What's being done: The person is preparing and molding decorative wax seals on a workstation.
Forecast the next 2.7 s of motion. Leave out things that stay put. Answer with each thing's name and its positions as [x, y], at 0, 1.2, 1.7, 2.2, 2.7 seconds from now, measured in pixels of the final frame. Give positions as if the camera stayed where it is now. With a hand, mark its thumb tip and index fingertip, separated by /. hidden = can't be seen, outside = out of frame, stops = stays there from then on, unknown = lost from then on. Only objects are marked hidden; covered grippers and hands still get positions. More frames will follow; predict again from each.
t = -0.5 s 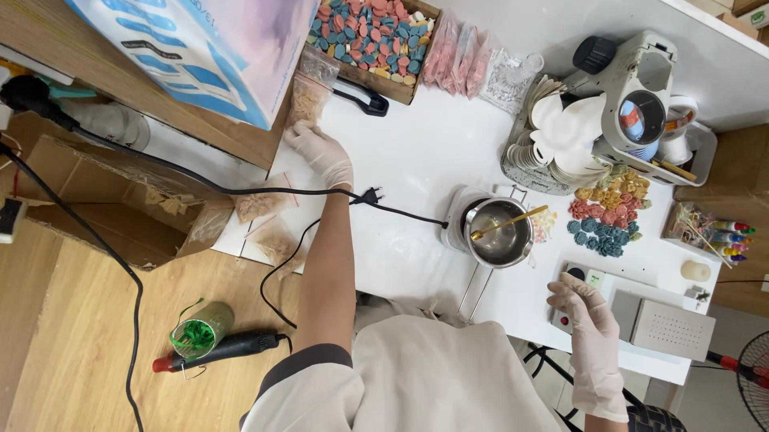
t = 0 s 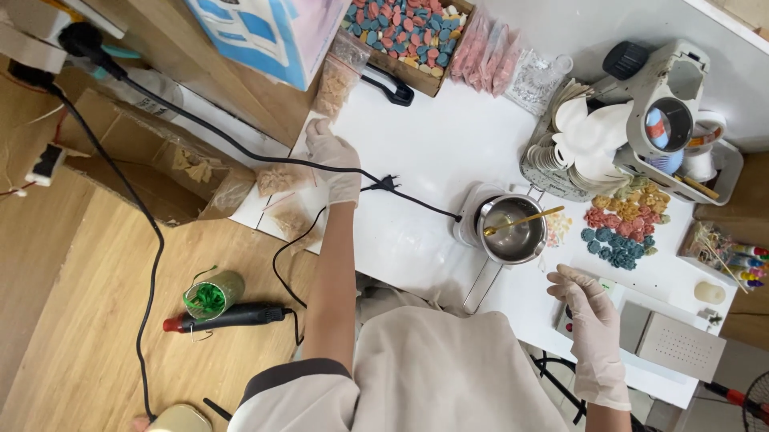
small clear bag of beige wax pieces: [284, 180] [319, 104] [328, 107] stops
small clear bag of beige wax pieces: [293, 221] [293, 221] [286, 221] [284, 194] [317, 116]
left hand: [335, 137]/[324, 122] [328, 122]/[317, 117] [327, 174]/[297, 173] [307, 209]/[272, 206] [327, 134]/[307, 125]
right hand: [572, 286]/[561, 271] [535, 274]/[527, 258] [527, 267]/[518, 252] [518, 268]/[506, 256] [473, 252]/[458, 240]

